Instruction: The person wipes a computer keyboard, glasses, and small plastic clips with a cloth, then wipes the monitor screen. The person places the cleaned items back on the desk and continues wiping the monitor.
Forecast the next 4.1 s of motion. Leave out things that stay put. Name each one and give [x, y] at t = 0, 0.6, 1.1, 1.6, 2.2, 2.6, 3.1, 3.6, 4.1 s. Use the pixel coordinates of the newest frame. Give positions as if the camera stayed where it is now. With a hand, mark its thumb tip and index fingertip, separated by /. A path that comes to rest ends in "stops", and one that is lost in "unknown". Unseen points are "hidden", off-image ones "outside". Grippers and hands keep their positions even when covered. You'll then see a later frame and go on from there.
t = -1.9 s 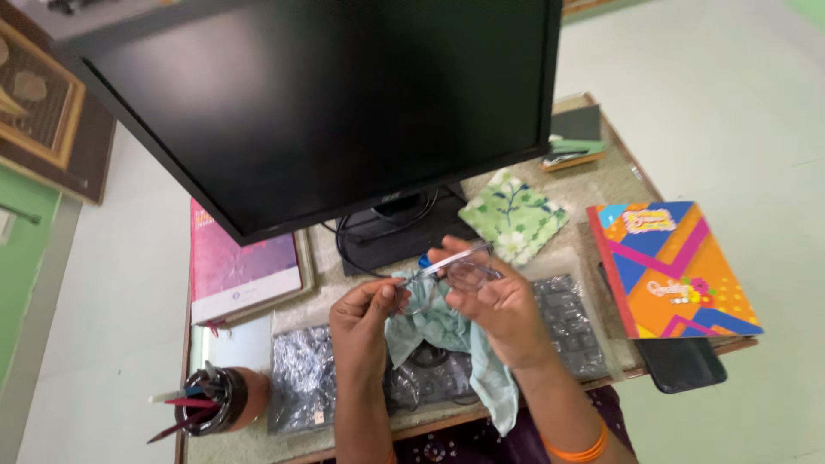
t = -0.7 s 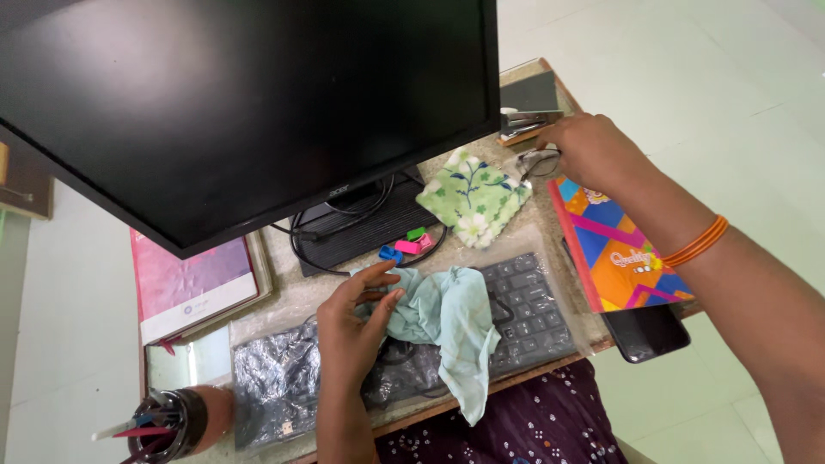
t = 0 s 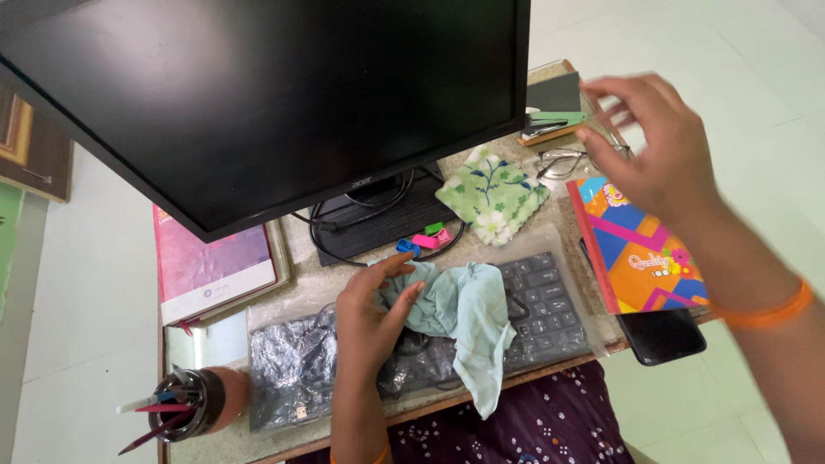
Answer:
light blue cloth: [462, 313] [425, 285] [552, 254] [481, 260] [394, 303] [370, 262] [381, 280] [376, 268] [381, 289]
blue plastic sharpener: [407, 247] [407, 247] [407, 247] [385, 258] [355, 273] [341, 285] [327, 297] hidden hidden
left hand: [425, 287]/[409, 252] [405, 299]/[412, 287] [363, 269]/[367, 259] [364, 270]/[363, 261] [354, 278]/[349, 259] [342, 280]/[340, 270] [340, 291]/[338, 278] [348, 296]/[339, 281] [358, 297]/[344, 268]
right hand: [581, 151]/[582, 108] [416, 318]/[417, 276] [589, 197]/[572, 193] [407, 244]/[407, 235] [371, 292]/[370, 262] [365, 303]/[350, 264] [378, 303]/[372, 254] [387, 305]/[370, 262] [385, 304]/[371, 270]

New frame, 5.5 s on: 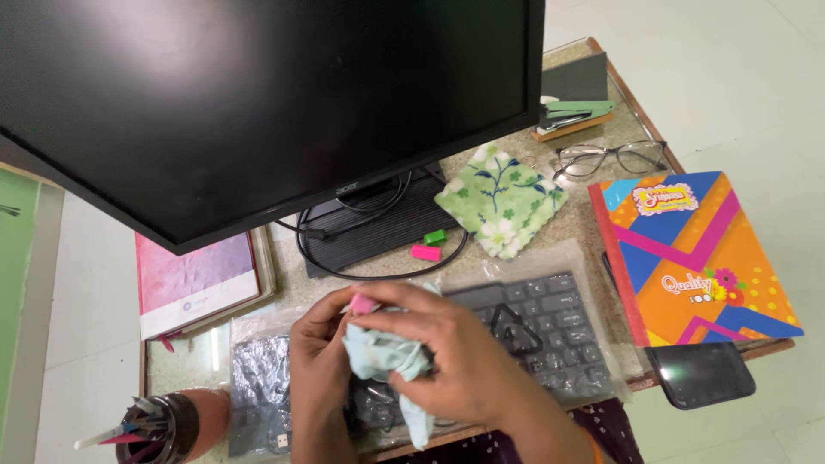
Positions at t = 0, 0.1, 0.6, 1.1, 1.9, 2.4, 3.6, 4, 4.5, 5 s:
light blue cloth: [389, 357] [386, 350] [397, 298] [370, 319] [382, 329] [371, 360] [423, 333] [402, 386] [413, 372] [408, 327]
light pink plastic sharpener: [362, 304] [355, 306] hidden hidden [349, 314] [340, 319] [333, 321] [340, 317] [342, 323] [332, 334]
green plastic sharpener: [434, 237] [434, 237] [434, 237] [434, 237] [434, 237] [434, 237] [430, 239] [349, 305] [356, 310] [348, 314]
left hand: [358, 306]/[362, 283] [359, 309]/[361, 284] [363, 310]/[351, 292] [363, 325]/[357, 307] [361, 324]/[356, 320] [336, 321]/[338, 317] [320, 295]/[335, 307] [359, 306]/[364, 283] [369, 318]/[366, 296] [357, 326]/[355, 314]
right hand: [394, 373]/[356, 316] [389, 376]/[351, 319] [390, 332]/[391, 271] [381, 360]/[349, 313] [382, 351]/[376, 305] [374, 334]/[381, 314] [431, 285]/[429, 250] [387, 341]/[358, 313] [403, 316]/[382, 303] [369, 363]/[329, 311]

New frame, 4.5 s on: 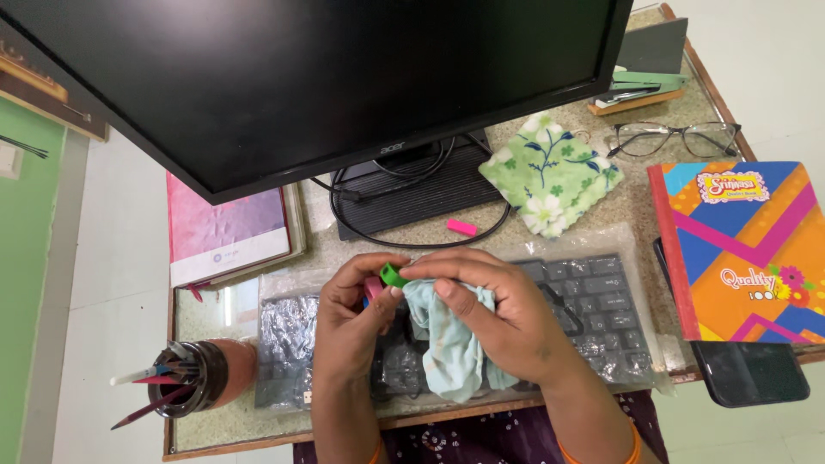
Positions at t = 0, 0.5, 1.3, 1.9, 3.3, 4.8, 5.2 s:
light blue cloth: [451, 342] [450, 295] [436, 315] [450, 304] [428, 316] [433, 292] [373, 283]
green plastic sharpener: [392, 275] [381, 278] [367, 283] [354, 281] [353, 293] [376, 301] [359, 310]
neon pink plastic clip: [462, 227] [462, 227] [462, 227] [448, 222] [403, 271] hidden hidden
left hand: [402, 285]/[399, 261] [388, 292]/[385, 279] [355, 280]/[365, 275] [383, 254]/[395, 248] [403, 272]/[403, 261] [421, 289]/[420, 267] [402, 286]/[396, 261]
right hand: [446, 283]/[421, 269] [405, 328]/[372, 270] [443, 293]/[430, 271] [459, 271]/[447, 230] [419, 298]/[413, 263] [436, 275]/[434, 244] [407, 293]/[398, 261]

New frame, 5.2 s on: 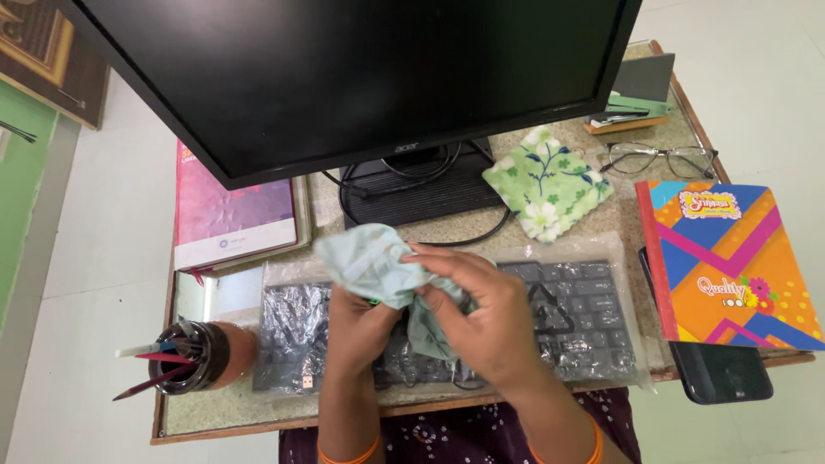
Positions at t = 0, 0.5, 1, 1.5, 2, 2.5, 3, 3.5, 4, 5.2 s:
light blue cloth: [389, 276] [428, 287] [451, 301] [470, 297] [436, 292] [450, 282] [441, 321] [369, 306] [406, 306] [419, 271]
green plastic sharpener: [373, 303] [361, 284] [377, 290] [385, 298] [357, 297] [357, 289] [366, 294] hidden hidden hidden
neon pink plastic clip: hidden [395, 257] [412, 279] [403, 277] [394, 275] [384, 273] [400, 288] [325, 255] [388, 262] hidden
left hand: [411, 285]/[406, 262] [398, 269]/[392, 251] [403, 285]/[402, 266] [416, 300]/[417, 284] [389, 290]/[388, 271] [386, 281]/[378, 264] [394, 284]/[383, 274] [320, 251]/[333, 249] [373, 256]/[393, 254] [367, 275]/[391, 260]
right hand: [420, 287]/[414, 257] [421, 308]/[421, 230] [438, 281]/[446, 227] [455, 261]/[461, 225] [438, 306]/[424, 264] [438, 303]/[438, 244] [442, 304]/[434, 276] [370, 344]/[356, 279] [390, 323]/[378, 290] [409, 314]/[399, 272]

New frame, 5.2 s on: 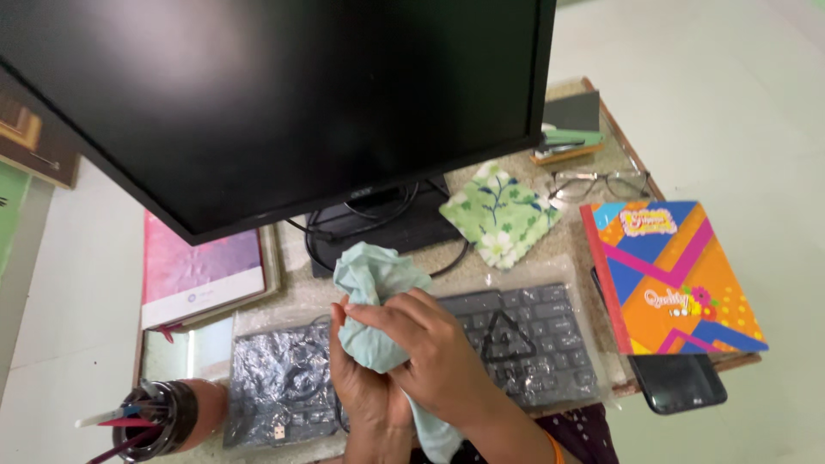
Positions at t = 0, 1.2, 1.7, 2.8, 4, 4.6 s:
light blue cloth: [376, 307] [466, 287] [340, 323] [375, 312] [380, 332] [490, 314]
blue plastic sharpener: hidden [357, 346] hidden [390, 363] hidden [369, 374]
light pink plastic sharpener: hidden [348, 315] hidden hidden hidden [367, 355]
green plastic sharpener: hidden [351, 335] hidden [380, 348] hidden hidden
left hand: [330, 314]/[352, 296] [332, 307]/[346, 293] [308, 333]/[329, 306] [342, 310]/[369, 295] [364, 325]/[389, 305] [354, 315]/[371, 331]
right hand: [371, 351]/[356, 310] [508, 283]/[477, 242] [351, 358]/[334, 330] [383, 319]/[388, 295] [368, 343]/[380, 308] [539, 303]/[515, 274]

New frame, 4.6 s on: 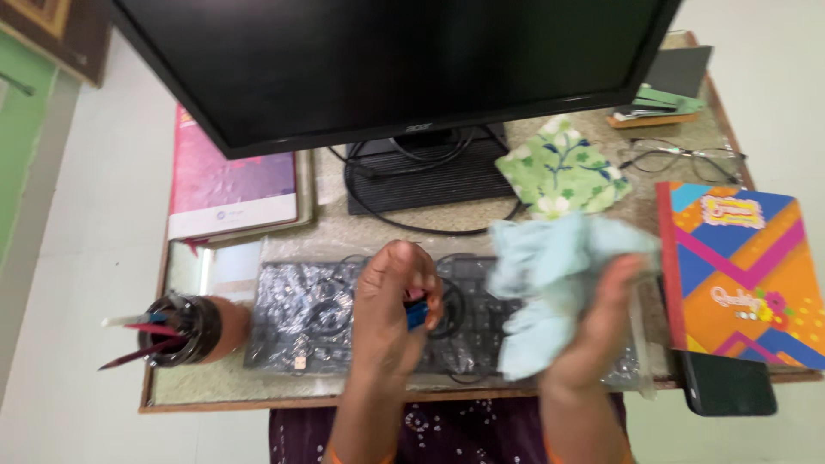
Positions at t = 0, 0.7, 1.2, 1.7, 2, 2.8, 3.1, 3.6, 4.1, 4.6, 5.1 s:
light blue cloth: [554, 277] [484, 269] [459, 269] [418, 319] [507, 320] [472, 278] [550, 250] [442, 281] [430, 299] [441, 308] [320, 289]
light pink plastic sharpener: [415, 295] [381, 326] [389, 274] [383, 272] [380, 268] [378, 264] [380, 266] [377, 265] hidden hidden hidden
neon pink plastic clip: hidden hidden hidden hidden hidden [356, 274] [359, 273] [356, 273] [333, 295] [347, 302] [362, 309]
left hand: [408, 252]/[422, 273] [394, 333]/[372, 313] [398, 279]/[385, 265] [396, 274]/[380, 267] [395, 270]/[377, 264] [391, 269]/[374, 259] [394, 269]/[376, 262] [389, 264]/[371, 258] [373, 273]/[367, 285] [436, 347]/[422, 304] [306, 313]/[286, 295]
right hand: [617, 273]/[590, 239] [494, 230]/[483, 224] [453, 243]/[473, 233] [416, 350]/[410, 293] [511, 311]/[514, 259] [500, 314]/[463, 279] [575, 282]/[561, 242] [454, 341]/[430, 291] [434, 332]/[421, 298] [485, 286]/[479, 260] [485, 284]/[477, 263]

